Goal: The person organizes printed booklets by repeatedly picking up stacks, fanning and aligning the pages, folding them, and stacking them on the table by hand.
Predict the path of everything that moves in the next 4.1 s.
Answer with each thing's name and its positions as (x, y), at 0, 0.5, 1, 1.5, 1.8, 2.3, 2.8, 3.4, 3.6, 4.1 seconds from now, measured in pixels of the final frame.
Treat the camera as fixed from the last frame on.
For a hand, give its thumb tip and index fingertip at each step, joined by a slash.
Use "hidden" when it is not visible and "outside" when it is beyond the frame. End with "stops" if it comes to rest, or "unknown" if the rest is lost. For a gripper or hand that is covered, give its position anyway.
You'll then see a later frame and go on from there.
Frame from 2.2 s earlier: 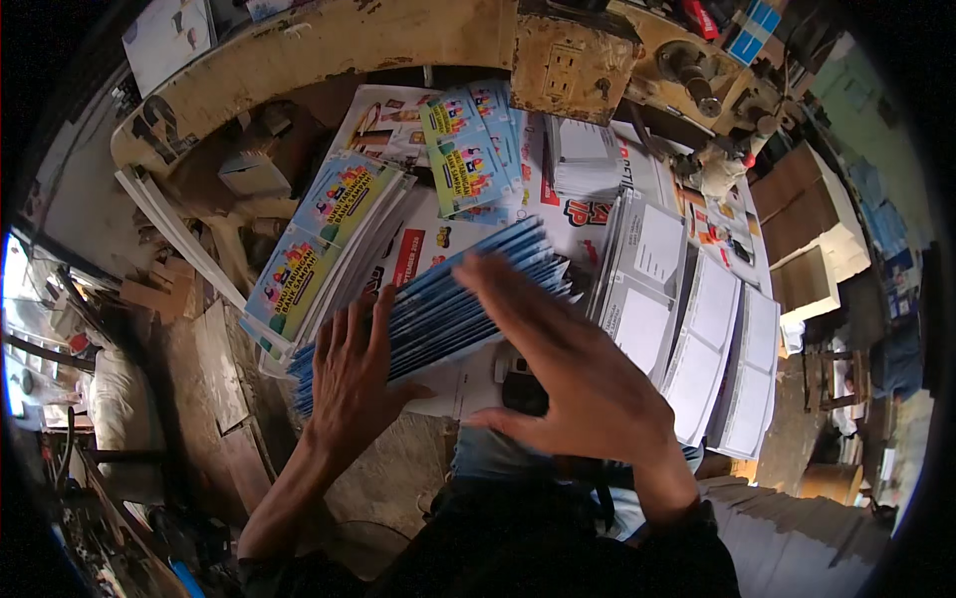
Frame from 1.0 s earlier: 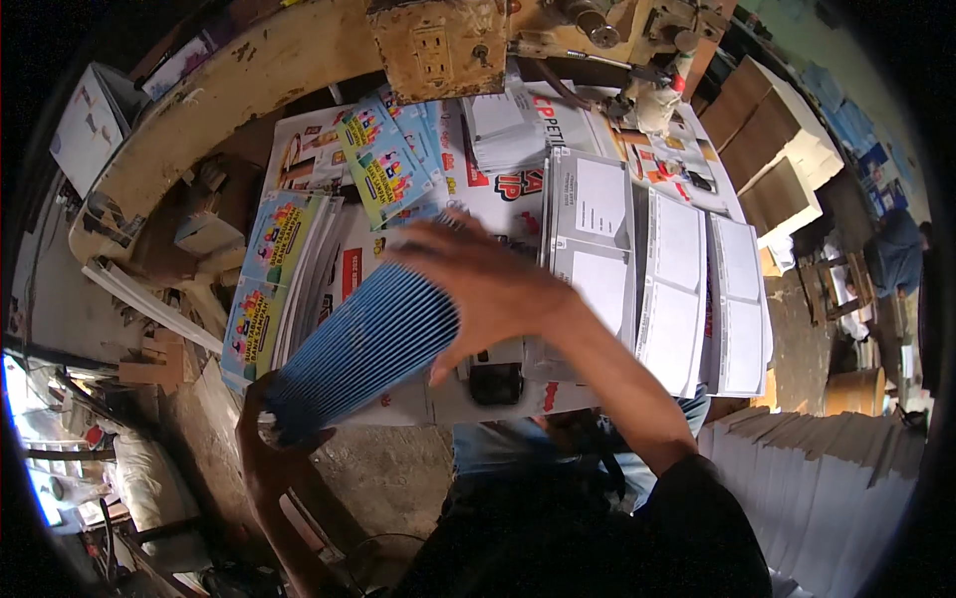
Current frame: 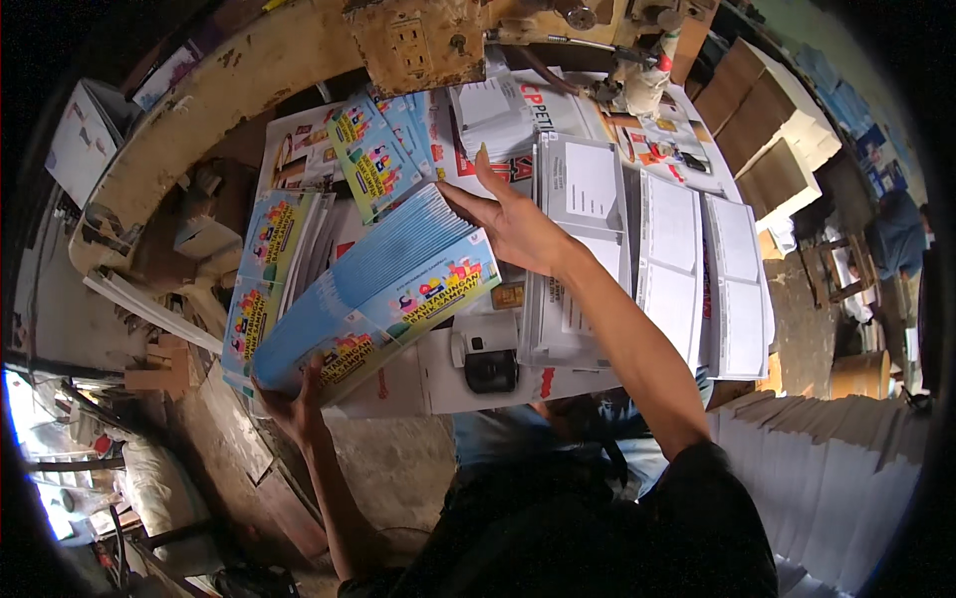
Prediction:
stack of folded blue booklets: (381, 296) (368, 305) (367, 307) (355, 313) (361, 303) (366, 296) (368, 320) (264, 285) (315, 296) (335, 303)
left hand: (315, 359)/(267, 349) (328, 350)/(288, 341) (330, 351)/(282, 338) (310, 369)/(262, 364) (308, 371)/(252, 362) (303, 370)/(253, 362) (331, 410)/(287, 386) (262, 393)/(190, 353) (357, 365)/(308, 324) (387, 368)/(345, 322)
right hand: (485, 154)/(430, 195) (440, 270)/(451, 179) (431, 255)/(432, 183) (424, 271)/(435, 187) (439, 286)/(445, 191) (440, 292)/(442, 196) (414, 354)/(328, 272) (375, 355)/(349, 259) (424, 390)/(390, 253) (89, 361)/(115, 65)

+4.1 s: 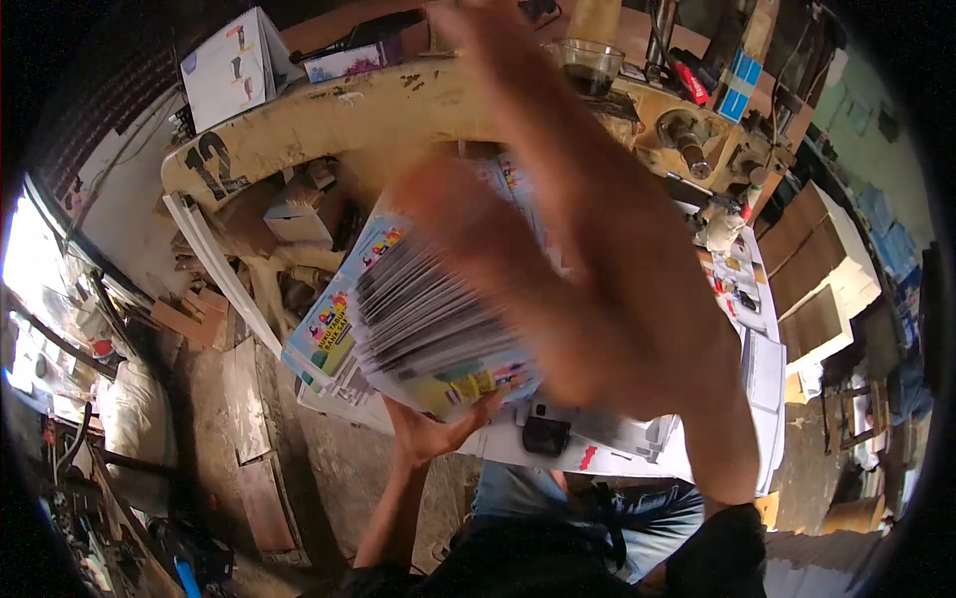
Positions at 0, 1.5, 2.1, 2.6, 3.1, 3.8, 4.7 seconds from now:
stack of folded blue booklets: (441, 332) (425, 336) (428, 342) (422, 339) (443, 308) (461, 292) (457, 284)
left hand: (471, 401)/(438, 351) (500, 410)/(448, 363) (479, 403)/(427, 365) (482, 394)/(422, 357) (473, 361)/(421, 324) (477, 374)/(460, 356) (476, 423)/(429, 356)
right hand: (432, 265)/(470, 56) (375, 319)/(314, 245) (334, 326)/(388, 155) (405, 275)/(390, 161) (537, 276)/(493, 274) (560, 381)/(532, 302) (495, 377)/(414, 282)

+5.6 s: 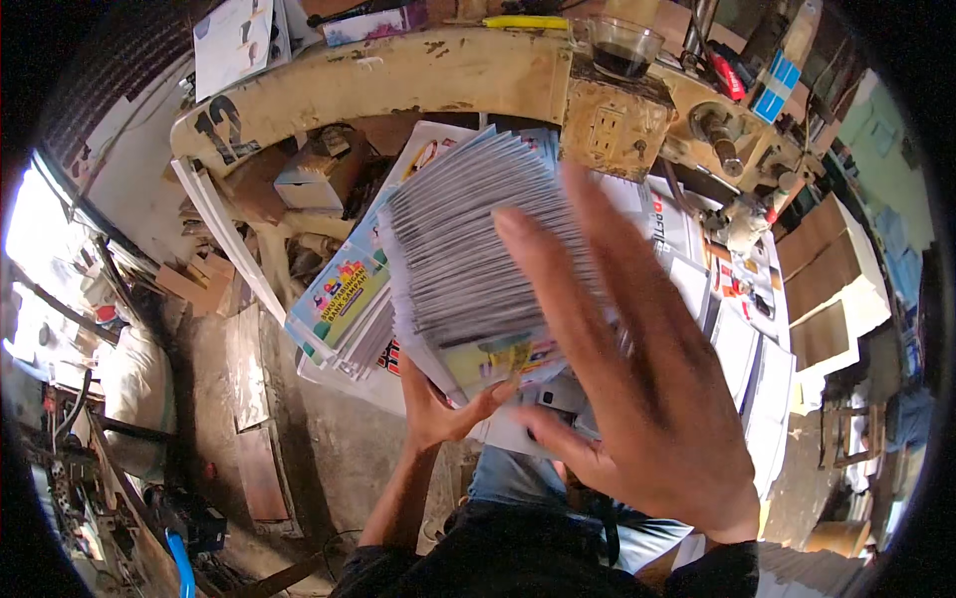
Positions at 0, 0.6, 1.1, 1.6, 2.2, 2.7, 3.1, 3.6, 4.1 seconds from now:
stack of folded blue booklets: (478, 269) (490, 279) (484, 280) (490, 276) (498, 278) (498, 287) (513, 287) (522, 284) (484, 285)
left hand: (502, 388)/(451, 316) (504, 377)/(467, 328) (498, 377)/(433, 333) (490, 389)/(441, 341) (504, 430)/(426, 333) (421, 380)/(415, 322) (398, 382)/(395, 324) (513, 380)/(465, 336) (524, 380)/(444, 331)
right hand: (542, 417)/(499, 256) (558, 390)/(545, 216) (621, 362)/(676, 140) (543, 417)/(583, 287) (588, 382)/(585, 298) (571, 411)/(552, 316) (574, 412)/(595, 287) (658, 315)/(749, 174) (594, 385)/(579, 226)

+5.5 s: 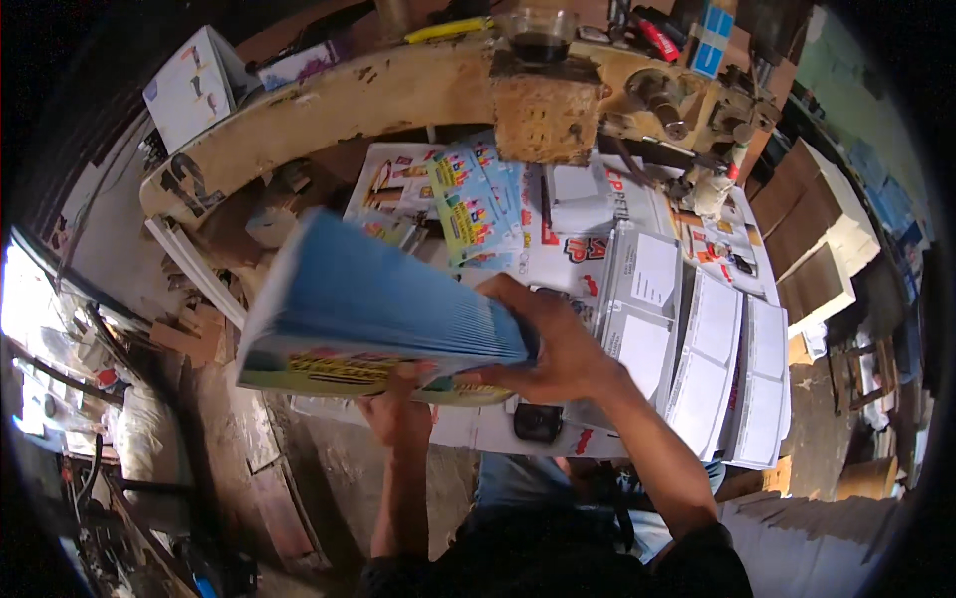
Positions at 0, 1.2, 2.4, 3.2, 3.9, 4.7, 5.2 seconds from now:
stack of folded blue booklets: (381, 321) (441, 347) (463, 339) (481, 362) (506, 360) (451, 389) (448, 392)
left hand: (412, 373)/(377, 344) (437, 376)/(415, 333) (460, 387)/(430, 338) (454, 466)/(366, 380) (455, 412)/(347, 348) (415, 433)/(372, 393) (407, 423)/(374, 398)
right hand: (477, 377)/(477, 307) (498, 359)/(477, 305) (521, 379)/(616, 266) (549, 399)/(521, 371) (498, 408)/(503, 375) (481, 420)/(495, 376) (485, 427)/(502, 376)

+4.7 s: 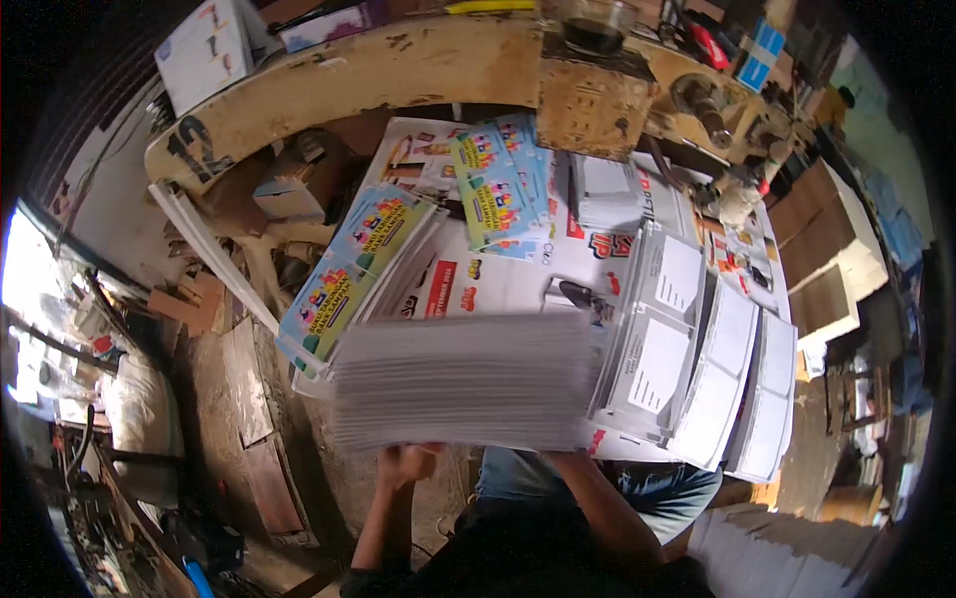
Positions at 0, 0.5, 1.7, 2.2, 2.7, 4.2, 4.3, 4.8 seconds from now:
stack of folded blue booklets: (463, 381) (459, 383) (385, 472) (475, 378) (489, 381) (493, 468) (492, 473) (427, 387)
left hand: (425, 426)/(381, 381) (414, 413)/(381, 384) (376, 418)/(365, 395) (424, 307)/(375, 260) (484, 286)/(466, 243) (391, 432)/(375, 413) (382, 443)/(373, 427) (333, 452)/(306, 411)
right hand: (489, 413)/(507, 370) (493, 421)/(514, 371) (498, 434)/(514, 393) (486, 464)/(488, 441) (494, 453)/(496, 436) (558, 537)/(557, 506) (560, 539)/(558, 506) (539, 402)/(538, 325)

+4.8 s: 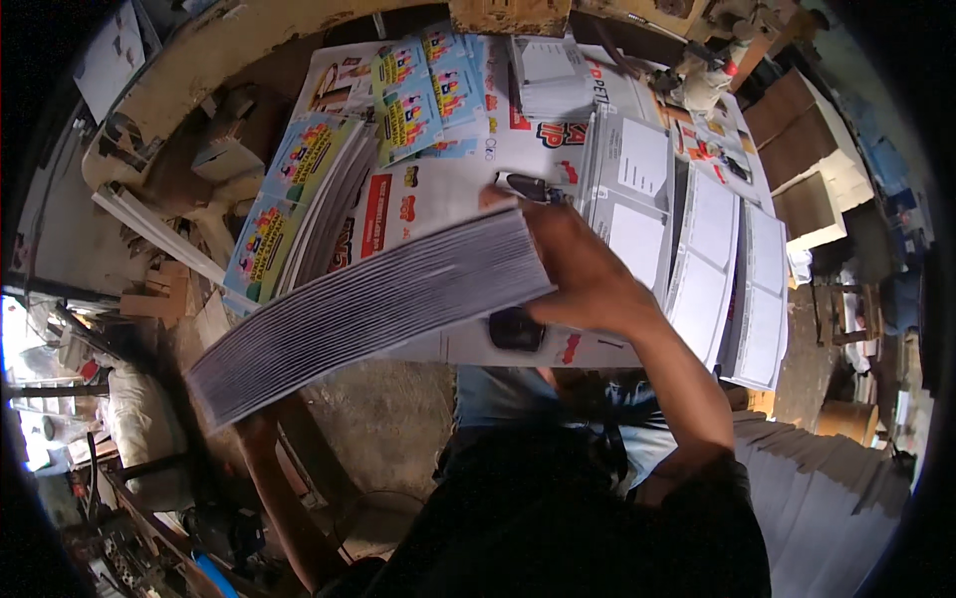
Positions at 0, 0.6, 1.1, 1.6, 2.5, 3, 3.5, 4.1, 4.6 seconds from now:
stack of folded blue booklets: (373, 311) (372, 294) (379, 290) (289, 277) (507, 290) (518, 284) (516, 287) (519, 300) (350, 268)
left hand: (300, 403)/(267, 365) (337, 361)/(307, 335) (336, 357)/(311, 335) (192, 303)/(141, 250) (442, 330)/(339, 276) (455, 338)/(345, 269) (462, 352)/(343, 272) (455, 369)/(334, 263) (402, 331)/(324, 307)
right hand: (493, 307)/(479, 217) (485, 274)/(466, 200) (434, 281)/(362, 218) (428, 319)/(430, 229) (507, 349)/(510, 304) (518, 339)/(516, 300) (509, 342)/(502, 313) (517, 340)/(521, 301) (429, 315)/(443, 243)

